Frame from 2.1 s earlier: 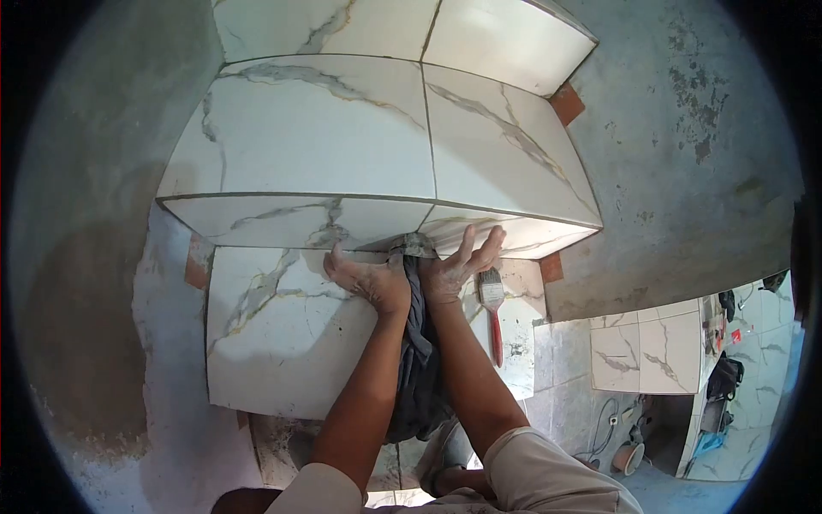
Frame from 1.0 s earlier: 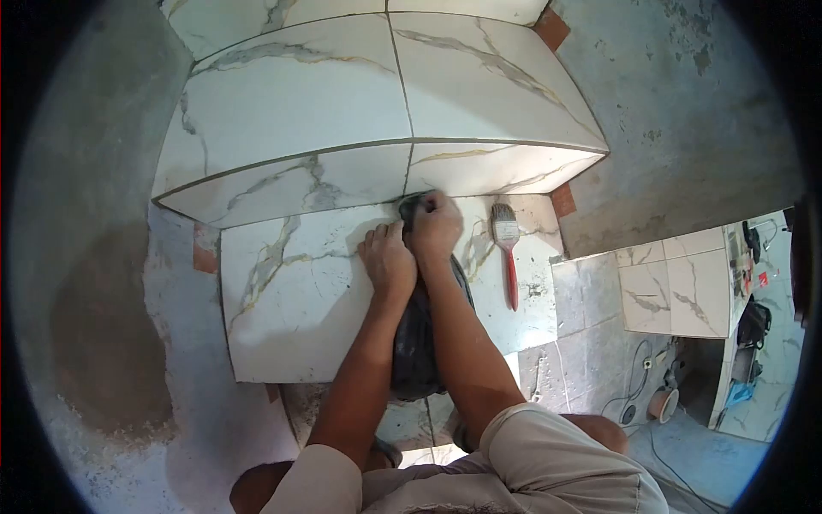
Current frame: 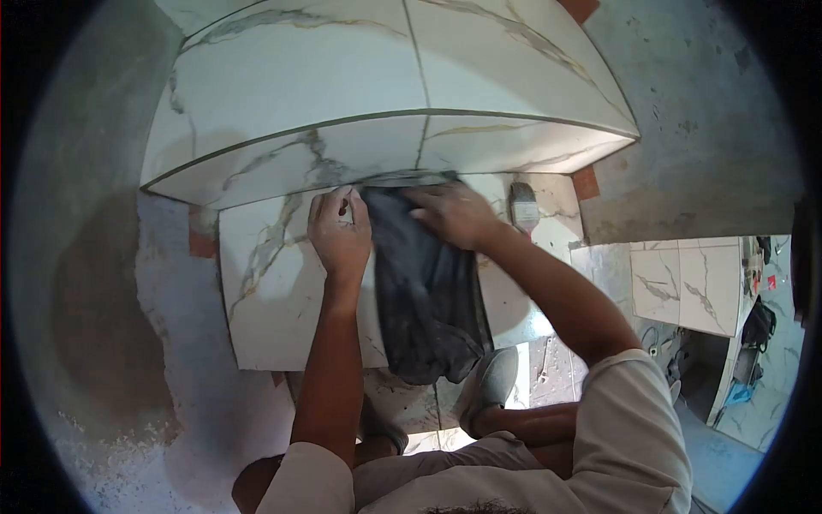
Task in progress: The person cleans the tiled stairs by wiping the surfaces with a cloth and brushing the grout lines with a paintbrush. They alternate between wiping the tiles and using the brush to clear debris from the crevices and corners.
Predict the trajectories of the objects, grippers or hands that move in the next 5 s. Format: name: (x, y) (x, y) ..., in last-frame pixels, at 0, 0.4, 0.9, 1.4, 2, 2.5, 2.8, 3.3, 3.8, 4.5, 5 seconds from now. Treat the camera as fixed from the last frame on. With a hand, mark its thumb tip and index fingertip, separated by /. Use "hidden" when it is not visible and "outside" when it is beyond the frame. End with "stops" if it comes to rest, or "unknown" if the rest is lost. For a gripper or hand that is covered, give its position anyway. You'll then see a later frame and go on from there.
dark gray cloth: (428, 283) (400, 294) (348, 318) (377, 306) (306, 412) (363, 321) (406, 302) (442, 317) (497, 334) (526, 307) (490, 299)
paintbrush with red handle: (527, 226) (527, 226) (527, 226) (527, 226) (527, 226) (527, 226) (527, 226) (527, 226) (527, 226) (603, 379) (549, 219)
left hand: (339, 195)/(337, 187) (283, 165)/(278, 155) (235, 186)/(229, 174) (240, 355)/(234, 340) (225, 402)/(219, 385) (293, 324)/(284, 299) (367, 288)/(362, 262) (448, 275)/(449, 250) (490, 342)/(508, 310) (574, 212)/(573, 181) (451, 238)/(470, 217)
right hand: (413, 215)/(406, 190) (354, 235)/(342, 204) (279, 265)/(257, 231) (386, 256)/(369, 211) (272, 393)/(262, 374) (382, 292)/(400, 252) (411, 281)/(408, 255) (440, 278)/(454, 246) (509, 344)/(525, 319) (599, 393)/(612, 375) (566, 221)/(561, 214)

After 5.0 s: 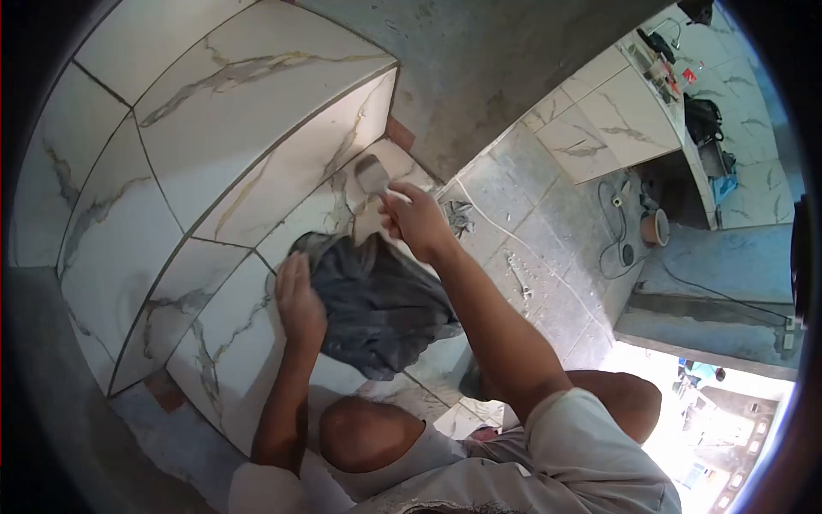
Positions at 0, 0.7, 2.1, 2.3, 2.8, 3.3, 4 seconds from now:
dark gray cloth: (375, 302) (332, 342) (349, 319) (376, 293) (409, 293) (407, 298) (287, 428)
paintbrush with red handle: (384, 193) (315, 240) (512, 257) (539, 275) (562, 250) (497, 229) (310, 272)
left hand: (308, 278)/(309, 250) (258, 341)/(244, 312) (350, 231)/(322, 203) (405, 181)/(385, 153) (407, 212)/(403, 187) (372, 244)/(374, 221) outside/(137, 509)
right hand: (388, 191)/(388, 183) (326, 235)/(328, 219) (544, 267)/(529, 259) (569, 285)/(553, 275) (583, 265)/(573, 254) (523, 253)/(511, 229) (327, 317)/(302, 282)

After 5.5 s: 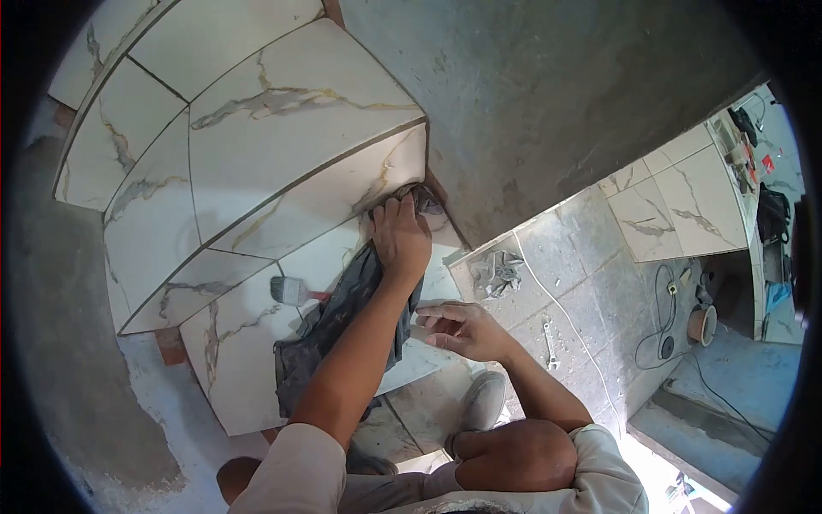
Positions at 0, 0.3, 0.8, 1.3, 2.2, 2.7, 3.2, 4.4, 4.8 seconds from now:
dark gray cloth: (344, 315) (345, 313) (349, 309) (362, 327) (367, 342) (373, 357) (382, 424) (287, 371) (288, 373)
paintbrush with red handle: (306, 294) (306, 294) (306, 294) (306, 294) (306, 294) (306, 294) (306, 294) (424, 301) (429, 301)
left hand: (417, 214)/(409, 193) (423, 211)/(414, 191) (428, 211)/(416, 191) (437, 251)/(444, 230) (449, 264)/(457, 246) (457, 317)/(473, 298) (444, 368)/(458, 361) (289, 299)/(280, 274) (301, 305)/(281, 279)
right hand: (430, 339)/(419, 309) (429, 337)/(418, 306) (429, 338)/(419, 307) (428, 341)/(417, 309) (432, 389)/(415, 360) (448, 401)/(424, 376) (463, 372)/(445, 343) (429, 304)/(431, 293) (432, 302)/(430, 291)

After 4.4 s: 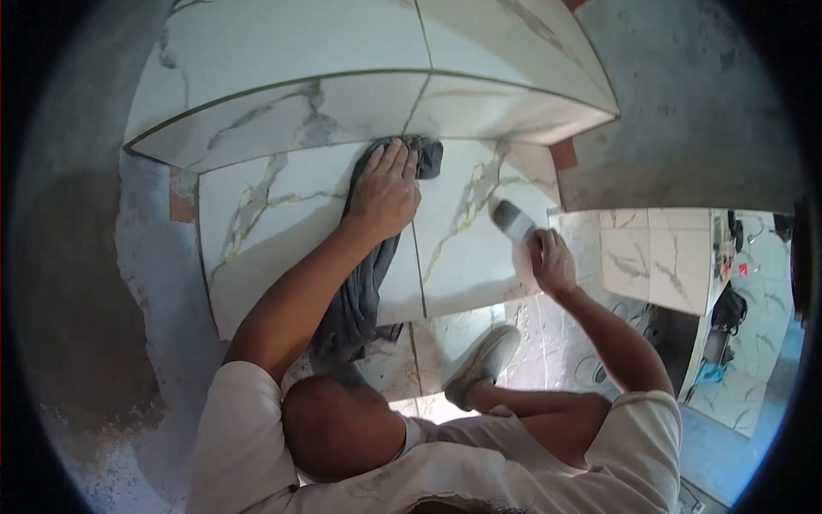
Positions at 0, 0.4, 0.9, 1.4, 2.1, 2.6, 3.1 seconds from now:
dark gray cloth: (366, 263) (372, 265) (391, 261) (398, 271) (408, 298) (290, 268) (293, 270)
left hand: (412, 183)/(413, 154) (427, 194)/(411, 159) (434, 221)/(413, 180) (436, 244)/(416, 198) (444, 279)/(451, 239) (255, 181)/(221, 175) (260, 179)/(229, 170)

